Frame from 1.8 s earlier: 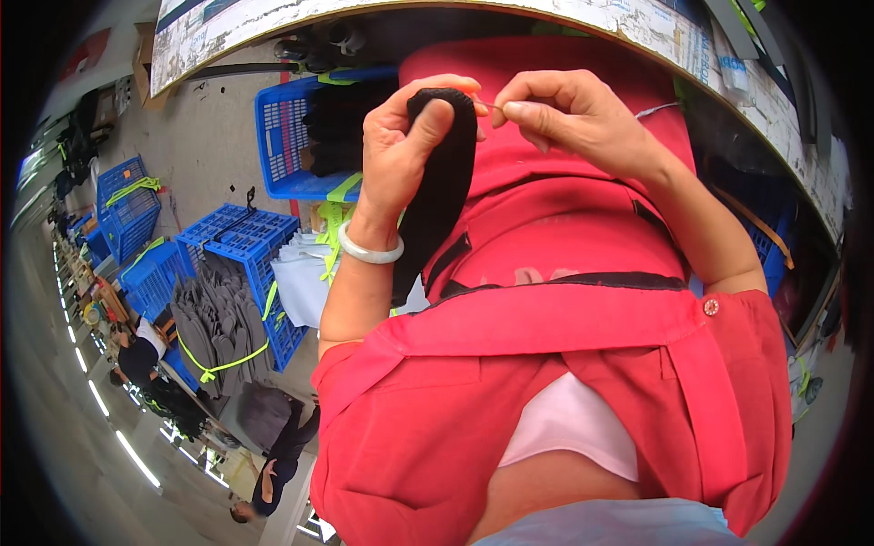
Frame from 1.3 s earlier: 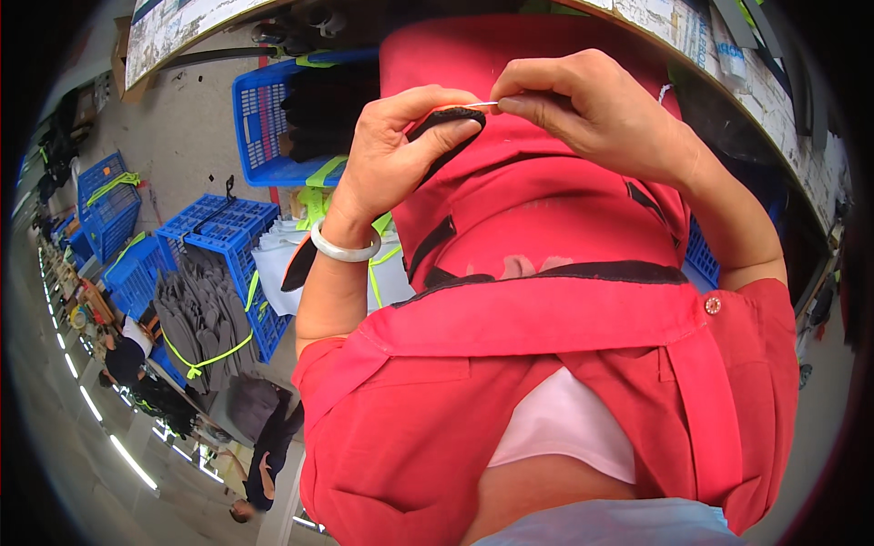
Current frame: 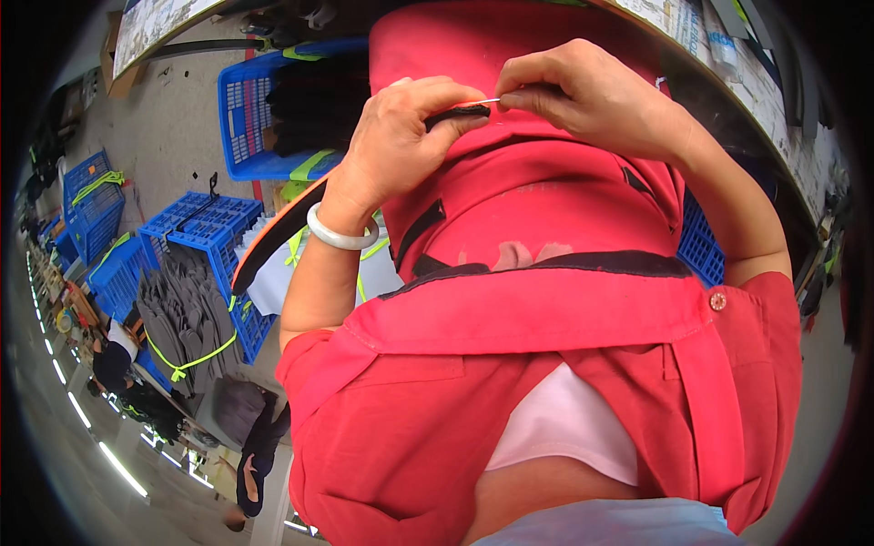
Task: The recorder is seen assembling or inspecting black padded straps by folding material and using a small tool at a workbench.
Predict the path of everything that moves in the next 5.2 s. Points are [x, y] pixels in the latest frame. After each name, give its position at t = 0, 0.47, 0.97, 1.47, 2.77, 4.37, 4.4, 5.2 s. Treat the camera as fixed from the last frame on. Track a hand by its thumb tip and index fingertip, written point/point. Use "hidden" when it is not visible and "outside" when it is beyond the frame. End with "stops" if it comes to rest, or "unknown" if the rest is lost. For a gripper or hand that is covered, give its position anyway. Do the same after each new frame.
black padded mesh strap: [300, 216] [307, 227] [410, 156] [386, 87] [281, 51] [343, 86] [344, 84] [325, 56]
yellow-handled awl: [494, 100] [481, 93] [594, 23] outside stops
left hand: [480, 120]/[478, 105] [479, 106]/[485, 97] [476, 83]/[480, 58] [393, 104]/[394, 99] [313, 31]/[337, 18] [227, 112]/[238, 101] [225, 113]/[236, 104] [423, 69]/[427, 60]
right hand: [518, 101]/[510, 97] [498, 100]/[498, 117] outside outside [416, 48]/[409, 45] [457, 65]/[448, 43] [455, 70]/[447, 45] [479, 12]/[483, 23]

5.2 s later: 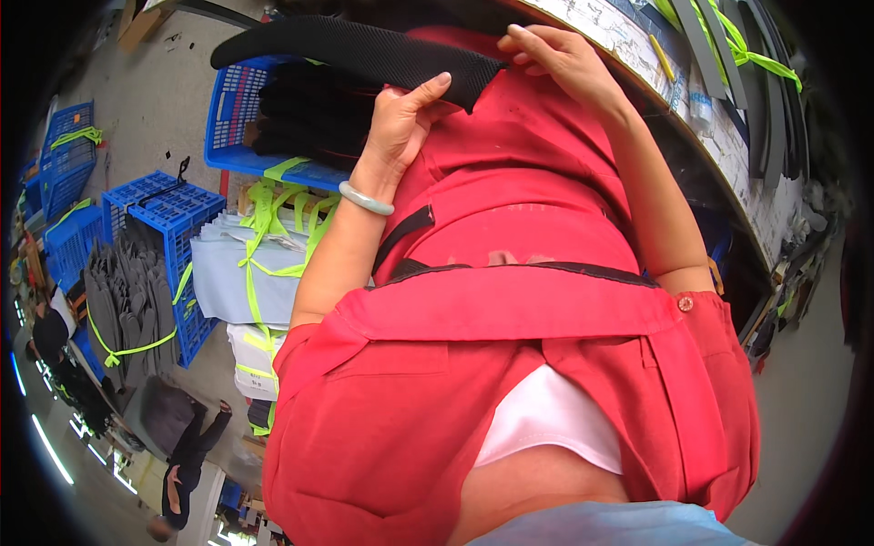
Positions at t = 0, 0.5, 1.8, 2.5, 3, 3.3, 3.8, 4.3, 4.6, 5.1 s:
black padded mesh strap: [358, 48] [345, 51] [476, 76] [494, 95] outside outside outside outside [349, 14] [304, 97]
left hand: [441, 83]/[445, 77] [466, 108]/[473, 106] [452, 13]/outside [429, 17]/[432, 10] [340, 15]/[344, 11] [438, 43]/[434, 37] outside outside [412, 68]/[410, 58] [341, 101]/[353, 110]
right hand: [507, 43]/[502, 56] [473, 64]/[473, 56] outside/[458, 8] [451, 9]/[463, 20] outside [460, 32]/[460, 48] [483, 48]/[482, 62] [501, 45]/[501, 60] [420, 63]/[426, 70] [424, 91]/[419, 91]

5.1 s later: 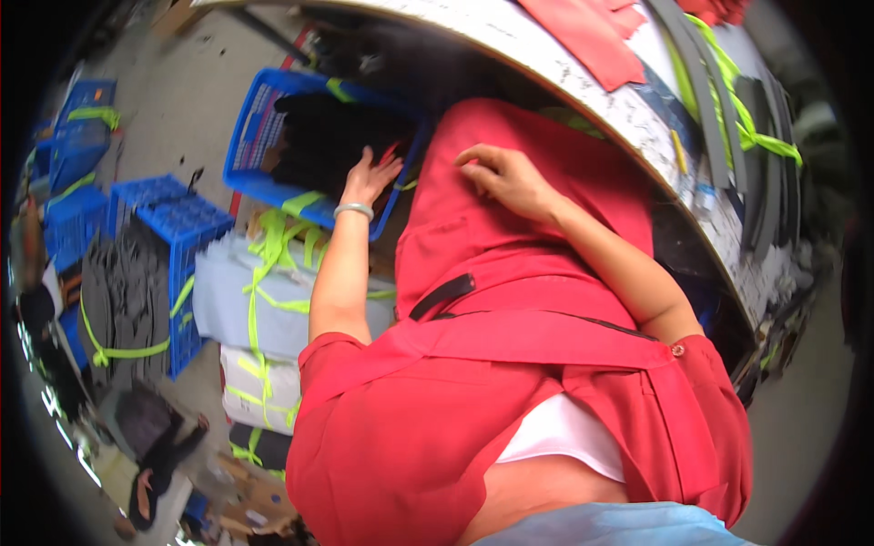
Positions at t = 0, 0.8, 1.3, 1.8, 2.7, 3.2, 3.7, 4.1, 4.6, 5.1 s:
orange and black strap sleeve: [580, 30] [527, 52] [549, 146] [544, 135] [583, 73] [593, 84] [648, 156] [639, 180] [560, 185] [549, 182]
gray curved foam strip: [702, 82] [702, 82] [702, 82] [590, 111] [600, 225] [606, 235] [607, 247] [607, 255] [596, 237] [588, 237]
left hand: [377, 146]/[385, 155] [563, 105]/[575, 106] [446, 7]/[464, 5] [449, 2]/[471, 1] [515, 54]/[552, 65] [534, 70]/[564, 80] [524, 86]/[541, 91] [533, 145]/[546, 144] [535, 142]/[537, 144] [528, 130]/[525, 129]
right hand: [474, 166]/[467, 163] [594, 142]/[606, 119] [693, 189]/[714, 167] [638, 241]/[655, 195] [563, 104]/[571, 99] [566, 109]/[579, 106] [554, 142]/[554, 126] [533, 165]/[532, 154] [541, 139]/[536, 123] [533, 138]/[536, 124]

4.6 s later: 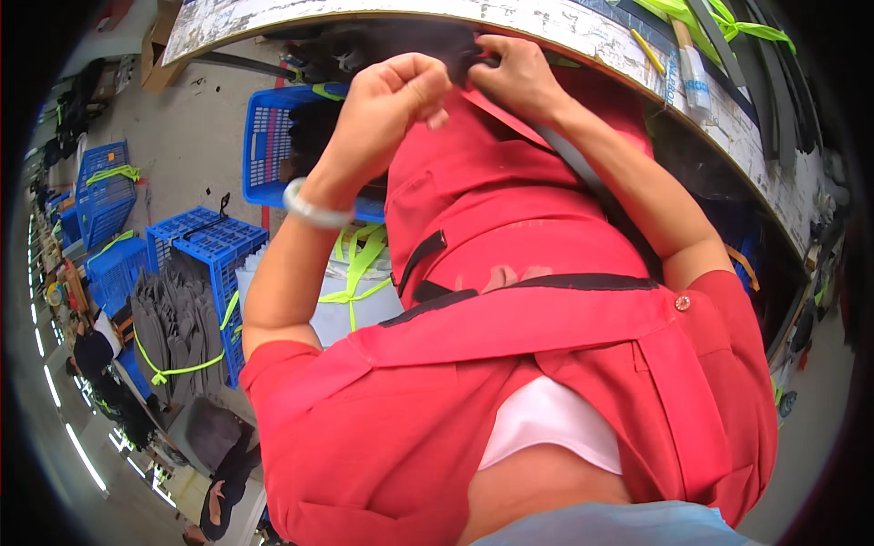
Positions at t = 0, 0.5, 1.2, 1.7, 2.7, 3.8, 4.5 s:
orange and black strap sleeve: [503, 115] [496, 115] [282, 37] [366, 54] [369, 55] [384, 57] [372, 63]
gray curved foam strip: [580, 164] [573, 167] [566, 173] [547, 161] [555, 183] [540, 161] [529, 145]
left hand: [437, 79]/[445, 81] [460, 74]/[457, 75] [368, 9]/outside [434, 43]/[458, 35] [426, 49]/[440, 52] [433, 56]/[445, 54] [429, 57]/[440, 56]
right hand: [471, 77]/[468, 65] [469, 80]/[474, 67] [422, 38]/outside [445, 59]/[426, 17] [464, 122]/[445, 98] [474, 128]/[455, 104] [464, 117]/[448, 100]

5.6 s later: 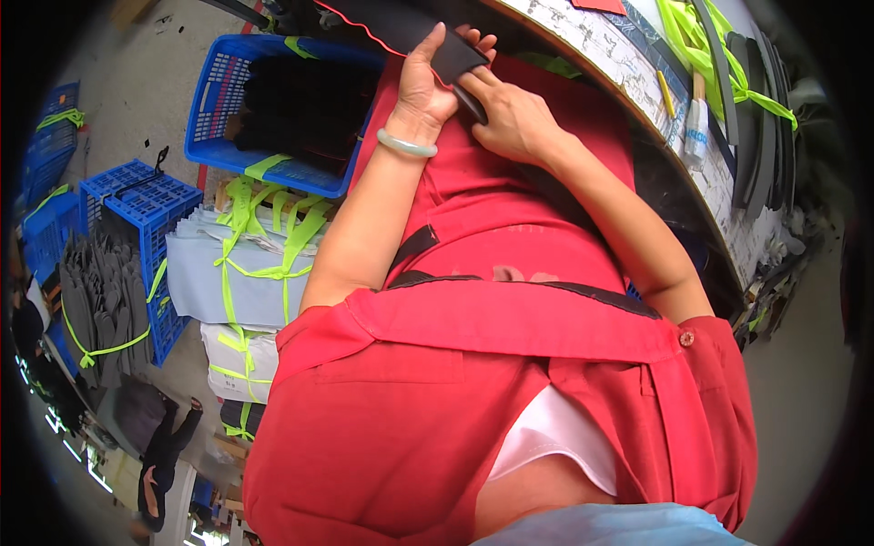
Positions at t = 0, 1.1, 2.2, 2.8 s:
gray curved foam strip: [472, 106] [470, 96] [456, 83] [465, 93]
right hand: [481, 114]/[459, 82] [483, 115]/[457, 74] [472, 98]/[453, 71] [476, 117]/[458, 81]

